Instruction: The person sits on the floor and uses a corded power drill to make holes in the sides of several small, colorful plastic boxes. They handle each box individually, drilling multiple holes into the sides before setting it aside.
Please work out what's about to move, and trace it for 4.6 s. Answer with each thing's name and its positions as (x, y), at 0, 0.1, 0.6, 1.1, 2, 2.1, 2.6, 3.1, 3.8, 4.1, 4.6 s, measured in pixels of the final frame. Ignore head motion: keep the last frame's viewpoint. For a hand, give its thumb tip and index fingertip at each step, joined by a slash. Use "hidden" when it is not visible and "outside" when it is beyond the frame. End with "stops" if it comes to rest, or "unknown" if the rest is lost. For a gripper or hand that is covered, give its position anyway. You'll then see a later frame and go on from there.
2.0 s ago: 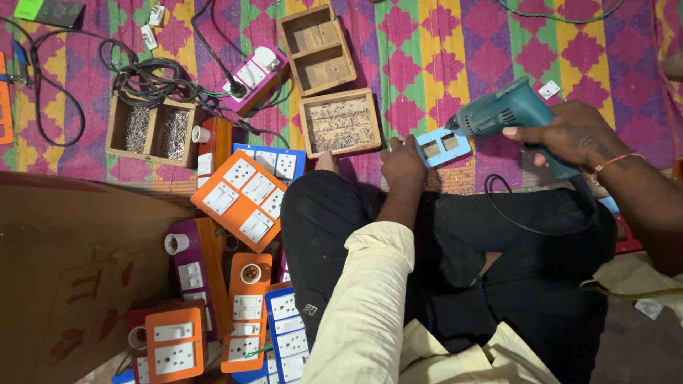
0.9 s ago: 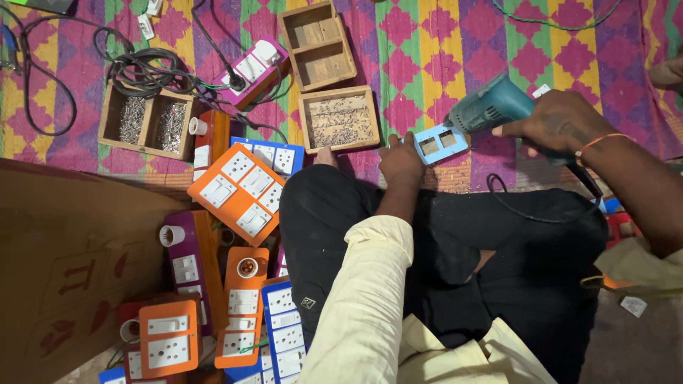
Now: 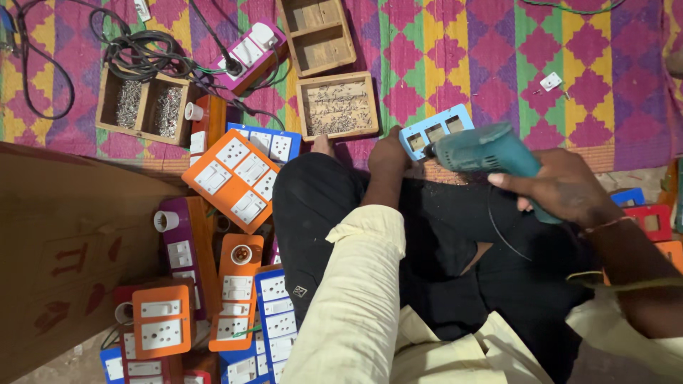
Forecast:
teal corded power drill: (493, 155) (487, 158) (487, 157) (487, 157) (489, 157) (489, 158) (482, 162) (484, 165) (497, 144) (479, 130) (478, 129)
right hand: (496, 182)/(512, 189) (488, 184)/(507, 189) (489, 184)/(509, 193) (487, 184)/(510, 194) (490, 184)/(510, 190) (490, 185)/(512, 194) (483, 192)/(508, 200) (485, 197)/(512, 201) (497, 174)/(512, 183) (479, 158)/(498, 170) (478, 157)/(500, 171)

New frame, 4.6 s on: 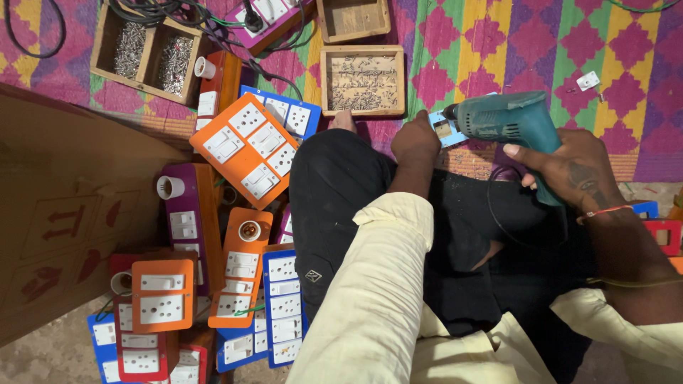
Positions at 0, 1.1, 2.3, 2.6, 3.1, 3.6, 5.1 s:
teal corded power drill: (512, 122) (510, 122) (512, 109) (550, 121) (630, 209) (606, 203) (601, 202)
left hand: (428, 128)/(424, 121) (429, 130)/(424, 122) (431, 128)/(427, 119) (429, 123)/(427, 114) (436, 119)/(433, 112) (445, 117)/(435, 114) (429, 146)/(422, 146)
right hand: (507, 152)/(527, 168) (507, 153)/(526, 167) (511, 144)/(545, 157) (550, 158)/(558, 160) (647, 239)/(615, 231) (625, 235)/(588, 229) (614, 232)/(594, 217)

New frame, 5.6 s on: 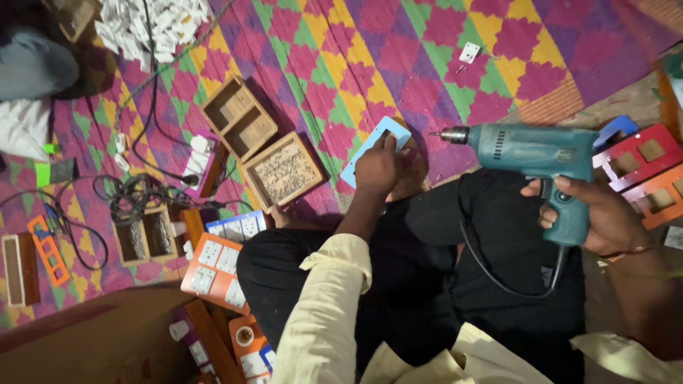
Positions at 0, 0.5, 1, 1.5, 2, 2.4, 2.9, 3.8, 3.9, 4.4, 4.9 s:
teal corded power drill: (536, 155) (532, 155) (532, 153) (533, 153) (533, 155) (534, 161) (527, 163) outside outside outside outside
light blue three-slot box: (376, 151) (374, 149) (374, 151) (375, 152) (376, 154) (341, 105) outside stops
red three-slot box: (630, 161) (630, 161) (630, 161) (630, 161) (630, 161) (630, 161) (630, 161) (630, 161) (638, 161) (625, 145) (433, 47)
orange three-slot box: (656, 198) (656, 198) (656, 198) (656, 198) (656, 198) (656, 198) (656, 198) (656, 198) (656, 198) (662, 185) (487, 63)
left hand: (407, 150)/(393, 146) (410, 147)/(399, 144) (400, 139)/(393, 141) (406, 150)/(395, 153) (384, 175)/(354, 149) (348, 131)/(318, 126) (286, 47)/(243, 16) (612, 186)/(610, 174) (615, 198)/(616, 173) (605, 195)/(611, 131) (450, 91)/(418, 41)
right hand: (562, 182)/(537, 179) (556, 180)/(533, 178) (558, 175)/(532, 179) (559, 176)/(533, 178) (559, 179)/(533, 181) (560, 185)/(535, 188) (552, 189)/(530, 191) outside outside outside outside

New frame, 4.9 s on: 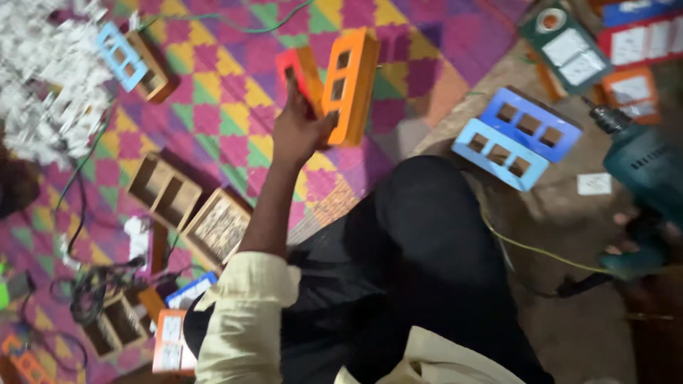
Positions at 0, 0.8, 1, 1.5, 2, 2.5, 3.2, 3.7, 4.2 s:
teal corded power drill: (646, 171) (384, 163) (376, 168) (363, 179) (371, 171) (366, 172) (364, 170) (390, 156) (346, 147)
red three-slot box: (300, 83) (286, 178) stops
orange three-slot box: (348, 87) (316, 202) (313, 203) (315, 197) (314, 196) (316, 196) (320, 193) stops
left hand: (336, 114)/(295, 76) (309, 198)/(311, 172) (319, 207)/(310, 180) (330, 200)/(314, 182) (326, 201)/(313, 182) (324, 194)/(314, 178) (328, 186)/(319, 172) stops
right hand: (662, 226)/(637, 213) (402, 196)/(412, 168) (395, 199)/(417, 183) (384, 207)/(404, 197) (398, 199)/(424, 187) (391, 200)/(410, 183) (388, 197)/(417, 183) (412, 186)/(431, 174) (360, 176)/(382, 158)

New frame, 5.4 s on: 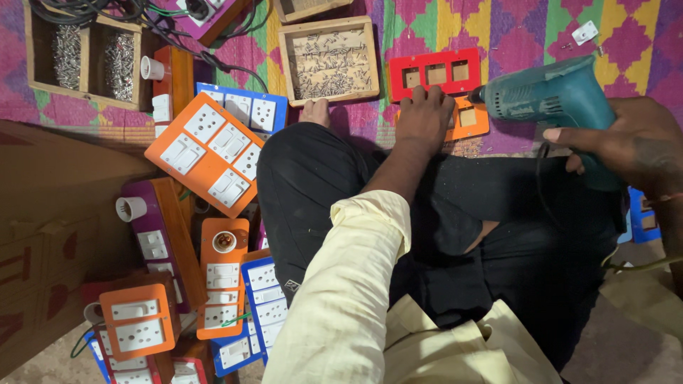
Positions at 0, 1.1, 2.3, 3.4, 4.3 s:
teal corded power drill: (553, 98) (540, 56) (640, 141) (610, 159) (506, 141)
orange three-slot box: (450, 119) (450, 118) (444, 117) (433, 125) (447, 111)
left hand: (443, 117)/(446, 102) (449, 116)/(449, 104) (462, 105)/(463, 89) (420, 114)/(416, 103) (410, 134)/(405, 100)
right hand: (545, 133)/(560, 132) (551, 91)/(588, 94) (634, 173)/(631, 155) (614, 186)/(602, 173) (509, 179)/(531, 184)

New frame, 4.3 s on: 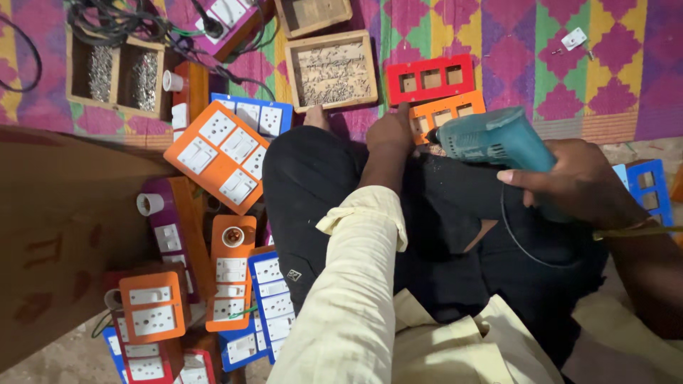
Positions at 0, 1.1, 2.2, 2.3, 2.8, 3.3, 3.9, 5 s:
teal corded power drill: (496, 141) (498, 144) (497, 145) (497, 145) (475, 144) (476, 129) (504, 130) (491, 102)
left hand: (410, 140)/(405, 108) (413, 138)/(407, 109) (412, 138)/(407, 111) (412, 135)/(408, 110) (411, 131)/(408, 109) (417, 114)/(412, 104) (416, 109)/(415, 108) (421, 119)/(417, 109)
right hand: (499, 176)/(523, 181) (504, 180)/(528, 189) (504, 181)/(529, 191) (503, 181)/(526, 191) (482, 177)/(508, 178) (487, 163)/(511, 163) (509, 166)/(531, 168) (492, 135)/(510, 138)

